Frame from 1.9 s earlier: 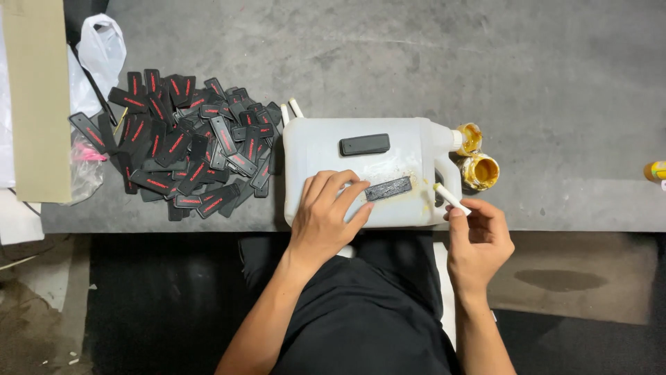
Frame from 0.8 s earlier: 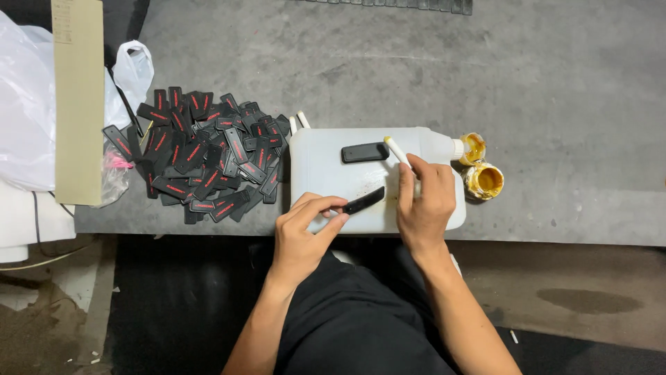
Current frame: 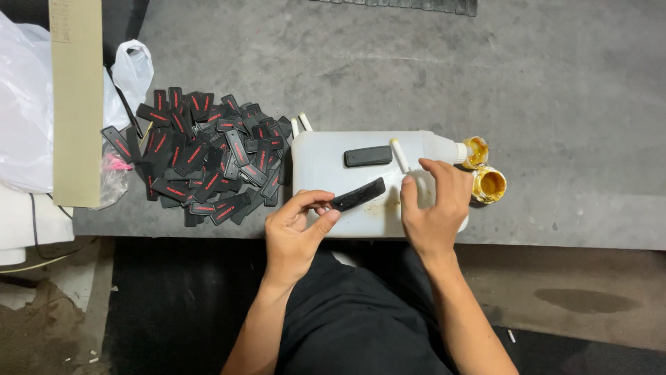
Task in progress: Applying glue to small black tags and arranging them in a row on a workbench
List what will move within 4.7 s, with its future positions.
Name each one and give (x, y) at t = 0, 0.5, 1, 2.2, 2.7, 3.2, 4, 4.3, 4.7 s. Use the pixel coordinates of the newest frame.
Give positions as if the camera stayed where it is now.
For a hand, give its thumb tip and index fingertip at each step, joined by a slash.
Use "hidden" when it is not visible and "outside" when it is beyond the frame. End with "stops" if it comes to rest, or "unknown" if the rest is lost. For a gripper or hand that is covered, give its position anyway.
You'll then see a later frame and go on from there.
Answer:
white glue applicator stick: (400, 155) (400, 155) (400, 155) (400, 155) (400, 155) (400, 155) (398, 152) (443, 165) (498, 196)
small black tag: (358, 195) (360, 192) (404, 212) (482, 6) (476, 13) (476, 9) stops
small black tag: (367, 156) (367, 156) (367, 156) (367, 156) (367, 156) (367, 156) (363, 153) (360, 150) (388, 197)
left hand: (338, 212)/(332, 197) (343, 210)/(336, 194) (383, 215)/(383, 199) unknown
right hand: (410, 175)/(421, 163) (410, 168)/(422, 168) (423, 221)/(427, 204) (479, 18)/(495, 8) (485, 14)/(484, 3) (490, 9)/(486, 2) (404, 166)/(413, 163) (449, 179)/(455, 171) (511, 207)/(515, 198)

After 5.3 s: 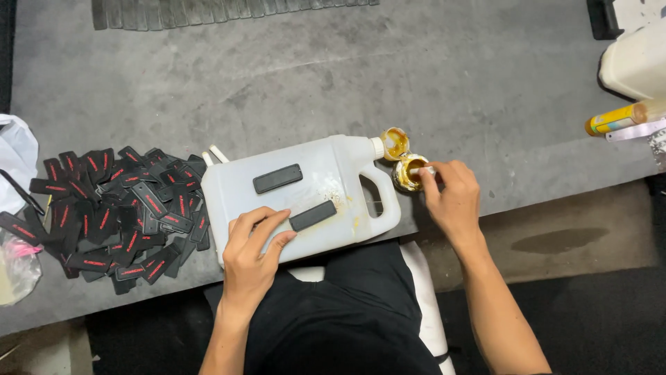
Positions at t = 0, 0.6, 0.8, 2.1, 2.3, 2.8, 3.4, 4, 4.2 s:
white glue applicator stick: (421, 171) (451, 195) (388, 207) (296, 223) (298, 222) (339, 211) (330, 204) stops
left hand: (292, 228)/(287, 213) (292, 232)/(286, 220) (293, 233)/(285, 219) (238, 228)/(249, 212) (240, 228)/(251, 210) (245, 227)/(255, 210) (246, 227)/(255, 210) (251, 226)/(257, 209) (252, 225)/(258, 208)
right hand: (422, 170)/(427, 168) (466, 189)/(459, 187) (401, 209)/(400, 201) (293, 229)/(286, 229) (299, 228)/(289, 227) (337, 217)/(335, 214) (330, 207)/(328, 206) stops

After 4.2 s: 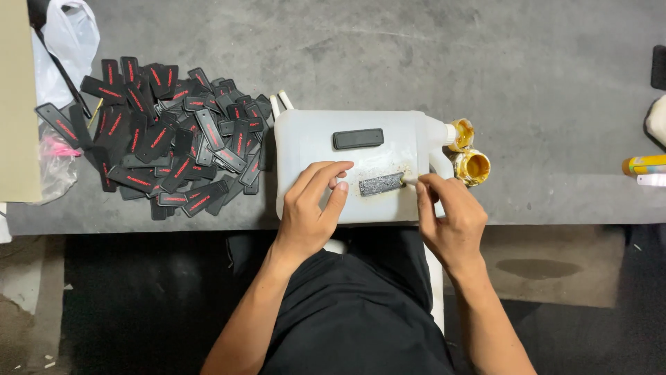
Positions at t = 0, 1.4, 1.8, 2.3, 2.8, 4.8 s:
white glue applicator stick: (411, 181) (379, 143) stops
small black tag: (381, 184) (384, 186) (386, 185) (387, 185) (395, 195) outside
right hand: (420, 182)/(417, 181) (410, 171)/(408, 167) (411, 198)/(407, 177) (407, 197)/(405, 175) (410, 189)/(414, 193) outside

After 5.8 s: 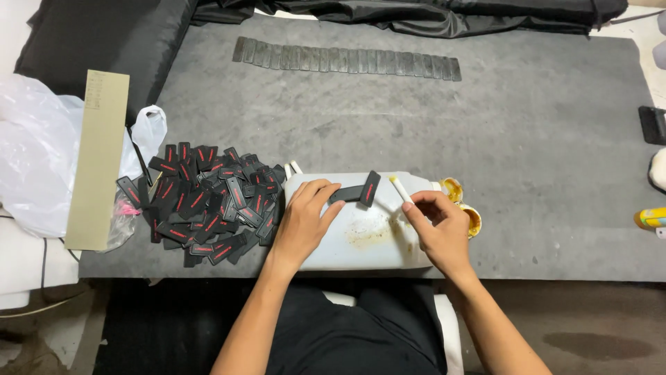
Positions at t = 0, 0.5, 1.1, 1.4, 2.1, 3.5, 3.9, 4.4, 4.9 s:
white glue applicator stick: (402, 192) (410, 210) (482, 222) (472, 217) (488, 245) (373, 224) (350, 232) (349, 232) (365, 229)
small black tag: (369, 189) (368, 183) (371, 228) (368, 225) (372, 229) (362, 227) stops
left hand: (342, 204)/(340, 187) (373, 204)/(377, 193) (357, 225)/(356, 221) (358, 231)/(351, 219) (359, 239)/(355, 224) (329, 227)/(339, 221) (320, 225)/(334, 218) stops
right hand: (406, 205)/(411, 201) (415, 223)/(417, 221) (492, 230)/(495, 223) (475, 218)/(477, 213) (505, 238)/(499, 236) (385, 226)/(380, 224) (361, 237)/(355, 233) (361, 234)/(353, 231) (377, 235)/(369, 230)

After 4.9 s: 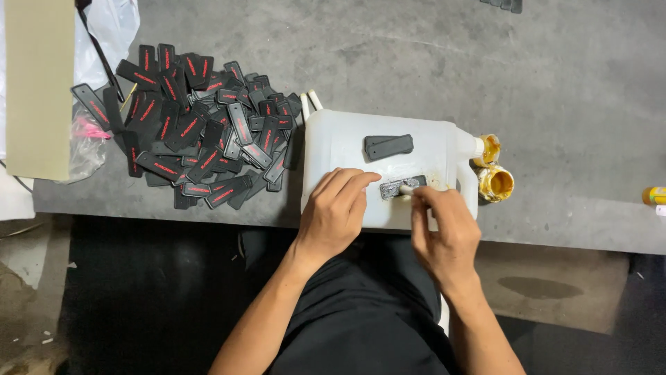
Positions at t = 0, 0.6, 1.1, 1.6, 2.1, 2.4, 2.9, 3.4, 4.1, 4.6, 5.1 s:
white glue applicator stick: (407, 190) (433, 187) (405, 182) (429, 182) (429, 178) (430, 192) (428, 187) (385, 188) (475, 171) (390, 152) (390, 158)
left hand: (357, 183)/(379, 178) (358, 182)/(382, 178) (358, 183)/(383, 179) (360, 183)/(383, 179) (360, 184)/(382, 178) (359, 184)/(382, 178) (354, 183)/(381, 178) (354, 184)/(379, 177) (360, 185)/(381, 179) (366, 186)/(383, 178) (372, 191)/(385, 181)
right hand: (421, 198)/(413, 192) (446, 191)/(441, 188) (417, 188)/(409, 184) (443, 183)/(437, 179) (445, 182)/(436, 181) (441, 199)/(435, 196) (444, 190)/(438, 187) (400, 195)/(391, 192) (493, 185)/(490, 176) (393, 171)/(397, 166) (430, 200)/(427, 176)

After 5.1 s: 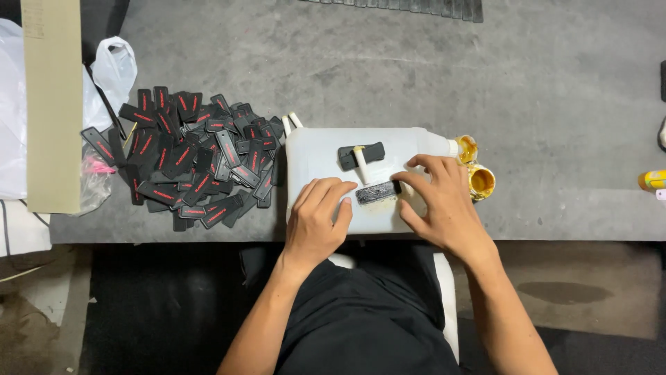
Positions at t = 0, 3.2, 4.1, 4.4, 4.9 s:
small black tag: (378, 192) (492, 3) (482, 12) (484, 9) (488, 7)
right hand: (403, 201)/(398, 178) (493, 30)/(506, 6) (495, 3)/outside outside (510, 0)/outside

